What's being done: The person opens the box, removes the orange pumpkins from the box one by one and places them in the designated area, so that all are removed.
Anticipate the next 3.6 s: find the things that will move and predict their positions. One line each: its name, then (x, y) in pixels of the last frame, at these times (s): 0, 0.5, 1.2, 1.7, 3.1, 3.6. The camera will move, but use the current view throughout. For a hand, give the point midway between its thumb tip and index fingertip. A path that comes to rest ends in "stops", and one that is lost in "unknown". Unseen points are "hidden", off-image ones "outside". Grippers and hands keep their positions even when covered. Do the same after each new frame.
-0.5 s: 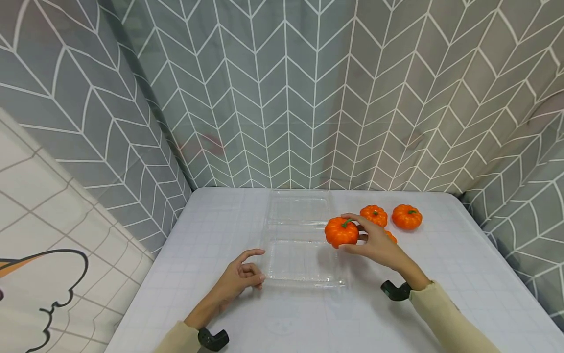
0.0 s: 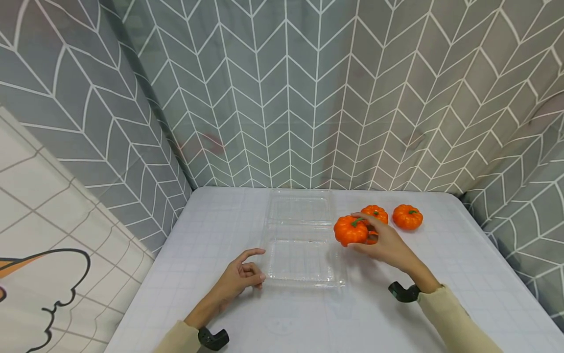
small orange pumpkin: (351, 231) (361, 231) (380, 231) (392, 231) (415, 238) (415, 243)
right hand: (351, 232) (363, 230) (381, 230) (394, 229) (418, 237) (418, 242)

